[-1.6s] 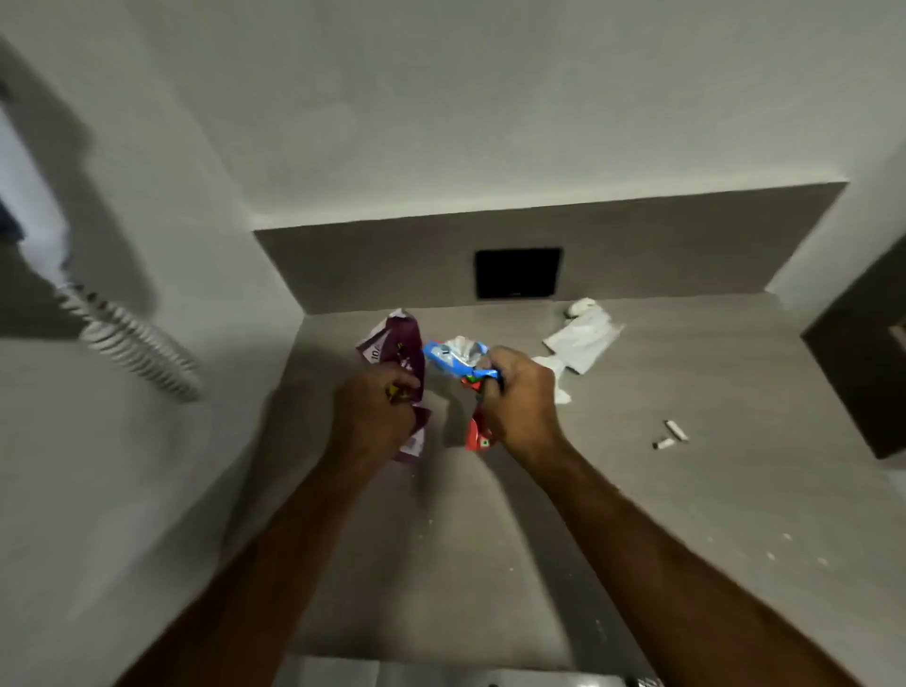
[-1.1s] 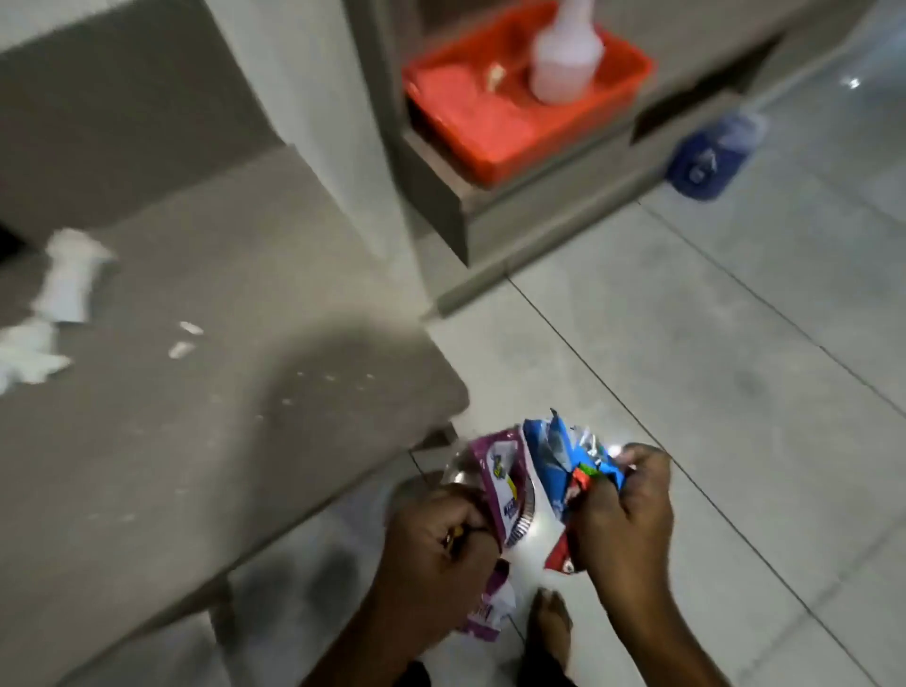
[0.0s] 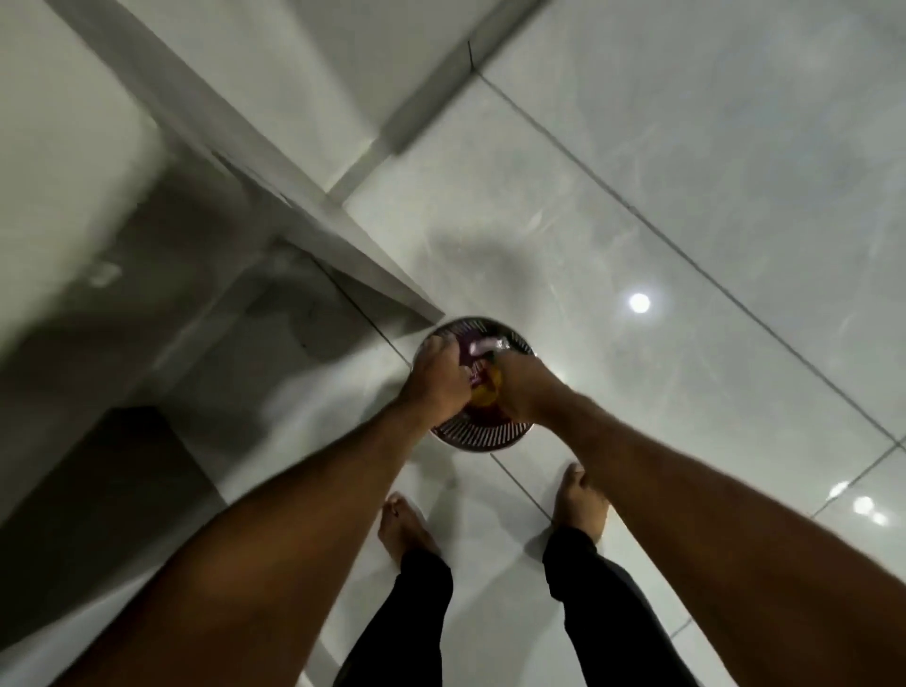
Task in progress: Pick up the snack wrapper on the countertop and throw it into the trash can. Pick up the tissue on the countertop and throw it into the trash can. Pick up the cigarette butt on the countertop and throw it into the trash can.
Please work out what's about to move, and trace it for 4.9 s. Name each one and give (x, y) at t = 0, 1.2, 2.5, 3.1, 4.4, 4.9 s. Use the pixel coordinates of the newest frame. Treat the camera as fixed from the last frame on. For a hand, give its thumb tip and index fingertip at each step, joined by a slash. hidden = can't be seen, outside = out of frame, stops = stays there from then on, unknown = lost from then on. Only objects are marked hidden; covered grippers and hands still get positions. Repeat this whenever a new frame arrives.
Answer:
purple snack wrapper: (467, 363) hidden (459, 402) stops
large white tissue: hidden outside (501, 381) (487, 396) stops
small crumpled white tissue: hidden outside (470, 366) (450, 414) stops
white cigarette butt: outside outside outside outside (442, 393) hidden
left hand: (461, 370)/(453, 343) outside (466, 403)/(476, 345) unknown
right hand: (481, 399)/(489, 373) outside (500, 395)/(508, 376) unknown

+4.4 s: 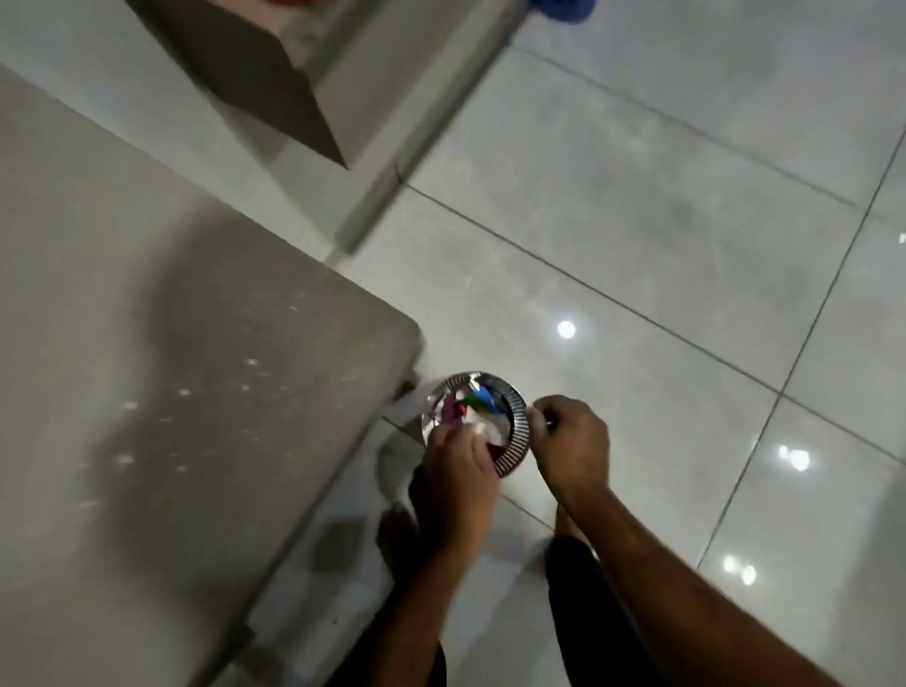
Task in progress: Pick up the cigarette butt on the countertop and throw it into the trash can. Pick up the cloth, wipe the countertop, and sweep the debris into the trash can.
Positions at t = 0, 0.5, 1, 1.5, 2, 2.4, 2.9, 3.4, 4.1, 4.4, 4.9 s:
coral red cloth: outside outside outside outside outside outside (582, 398) (600, 437) (169, 80) (216, 355) outside
round metal mesh trash can: (476, 422) (476, 422) (476, 422) (476, 422) (476, 422) (476, 422) (474, 426) (480, 460) (380, 590) (354, 649) outside
left hand: (478, 433)/(479, 431) (477, 421)/(453, 396) (377, 57)/outside (101, 71)/outside (71, 37)/outside outside (498, 453)/(477, 480) (471, 491)/(488, 491) outside outside unknown
right hand: (534, 411)/(532, 417) (523, 408)/(532, 408) (444, 71)/(463, 16) outside outside outside (597, 413)/(583, 387) (613, 435)/(579, 416) (259, 291)/(188, 84) (124, 474)/(145, 343) outside

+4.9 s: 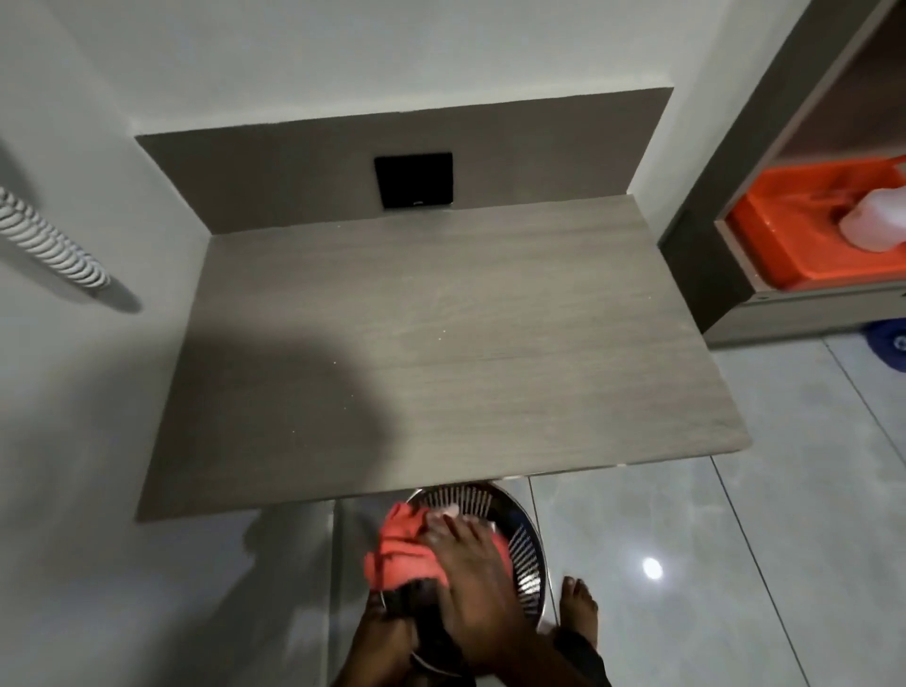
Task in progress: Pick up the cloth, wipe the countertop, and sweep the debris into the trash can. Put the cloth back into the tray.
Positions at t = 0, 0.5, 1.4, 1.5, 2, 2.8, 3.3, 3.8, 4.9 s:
coral red cloth: (418, 550) (643, 381) (232, 447) (203, 504) (293, 478) (340, 492) (560, 536) (680, 548) outside
round metal mesh trash can: (519, 547) (485, 557) (338, 558) (333, 573) (398, 577) (418, 564) (500, 591) (605, 566) hidden
right hand: (428, 581)/(415, 531) (661, 389)/(666, 363) (220, 494)/(220, 457) (212, 544)/(183, 521) (369, 486)/(344, 438) (322, 530)/(305, 487) (573, 569)/(567, 540) (669, 564)/(665, 546) outside

